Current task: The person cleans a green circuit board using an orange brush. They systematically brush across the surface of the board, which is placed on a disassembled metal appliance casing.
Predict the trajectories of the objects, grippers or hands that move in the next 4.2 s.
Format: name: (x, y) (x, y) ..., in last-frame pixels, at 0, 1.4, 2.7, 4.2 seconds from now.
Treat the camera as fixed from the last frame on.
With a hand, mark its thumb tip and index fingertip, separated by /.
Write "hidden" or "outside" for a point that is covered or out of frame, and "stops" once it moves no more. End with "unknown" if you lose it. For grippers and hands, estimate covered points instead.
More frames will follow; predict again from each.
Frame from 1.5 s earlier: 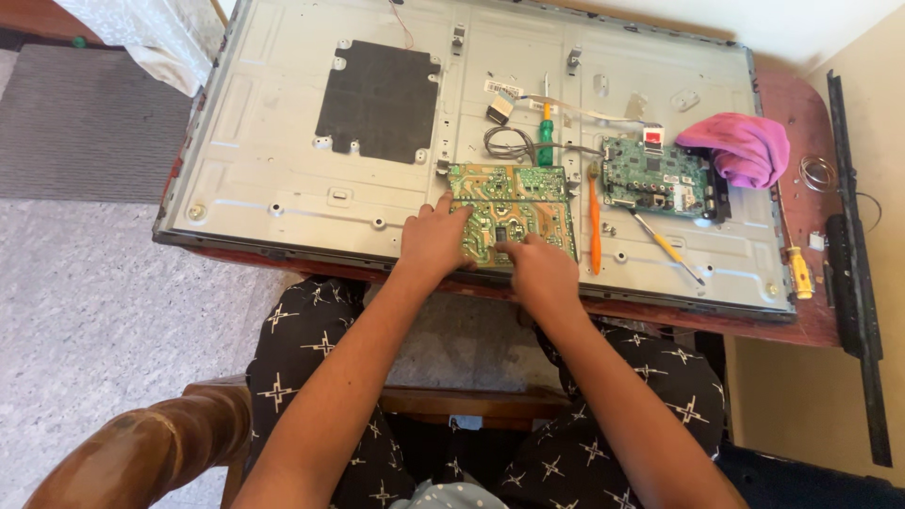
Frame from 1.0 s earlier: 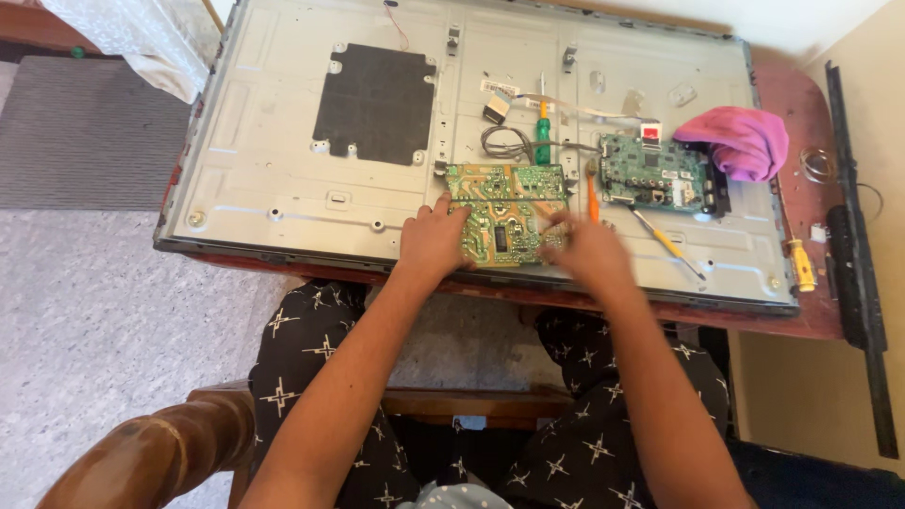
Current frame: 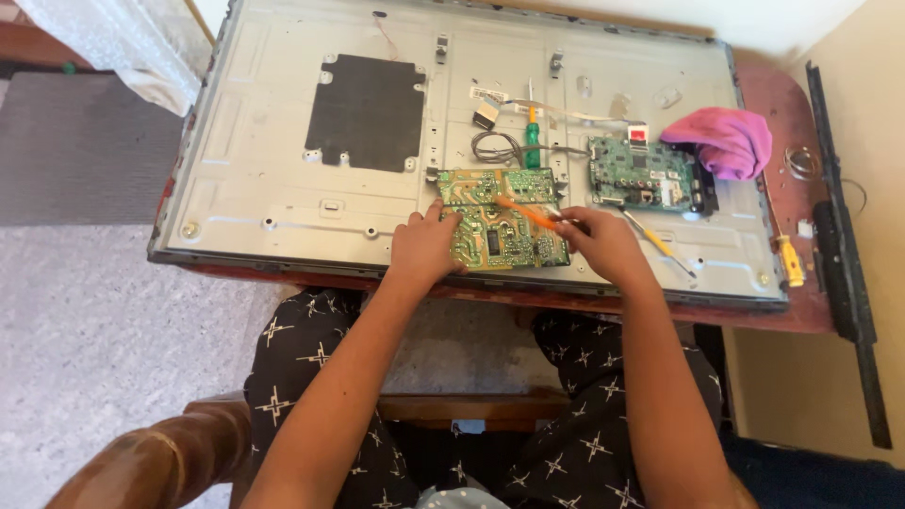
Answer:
orange toothbrush: (543, 221) hidden (525, 287) (533, 227)
small metal scraper blade: (556, 218) hidden (539, 278) hidden
right hand: (556, 227)/(555, 219) (582, 253)/(580, 248) (549, 286)/(549, 292) (554, 239)/(543, 225)

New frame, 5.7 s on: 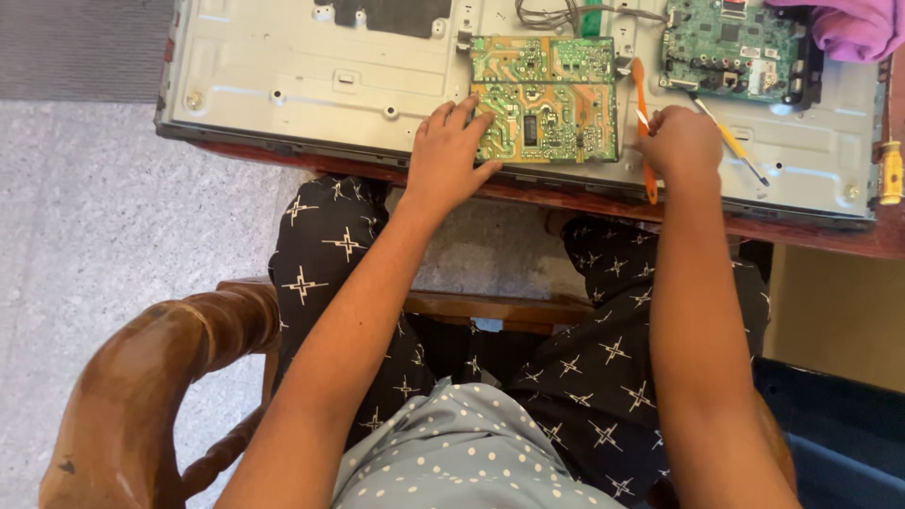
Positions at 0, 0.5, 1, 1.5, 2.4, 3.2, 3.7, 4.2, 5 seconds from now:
right hand: (642, 142)/(653, 134) (609, 88)/(605, 78) (544, 157)/(527, 149) (545, 147)/(523, 139) (544, 146)/(523, 142) (554, 160)/(527, 149) (543, 160)/(527, 146) (544, 154)/(522, 145) (539, 135)/(518, 128)

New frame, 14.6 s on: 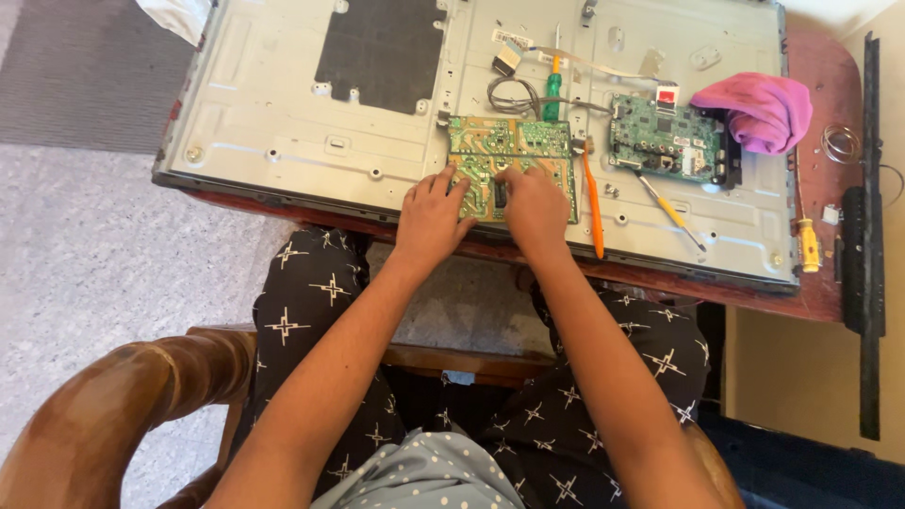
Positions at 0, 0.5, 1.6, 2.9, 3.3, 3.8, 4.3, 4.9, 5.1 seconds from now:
orange toothbrush: (594, 198) (594, 198) (594, 198) (537, 202) (541, 193) (555, 193) (538, 232) (565, 215) (557, 219)
small metal scraper blade: hidden hidden hidden (540, 187) (545, 177) (560, 179) (544, 216) (582, 198) (594, 192)
right hand: (512, 187)/(500, 181) (511, 189)/(497, 182) (556, 203)/(566, 181) (544, 210)/(553, 187) (542, 204)/(555, 181) (562, 208)/(570, 187) (554, 241)/(558, 217) (560, 224)/(562, 203) (552, 229)/(554, 205)

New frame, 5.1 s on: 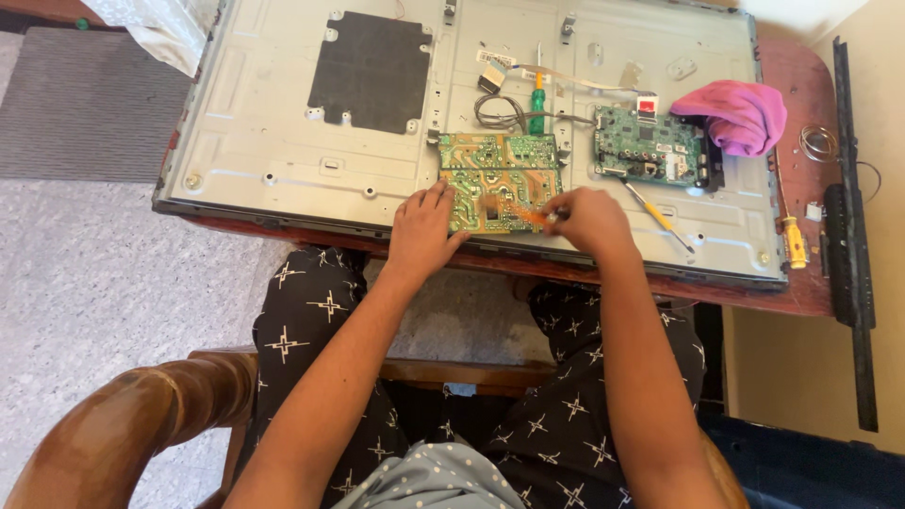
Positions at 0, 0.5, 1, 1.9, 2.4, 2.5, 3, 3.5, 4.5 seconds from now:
orange toothbrush: (534, 219) (617, 194) (586, 200) (560, 195) stops
small metal scraper blade: (582, 197) (610, 181) (582, 199) (596, 189) hidden hidden hidden hidden hidden
right hand: (544, 235)/(544, 211) (613, 207)/(626, 181) (583, 216)/(596, 192) (598, 199)/(601, 194) (576, 198)/(560, 183) (557, 209)/(549, 197) (548, 200)/(534, 193) (556, 207)/(535, 199) (553, 212)/(538, 205)

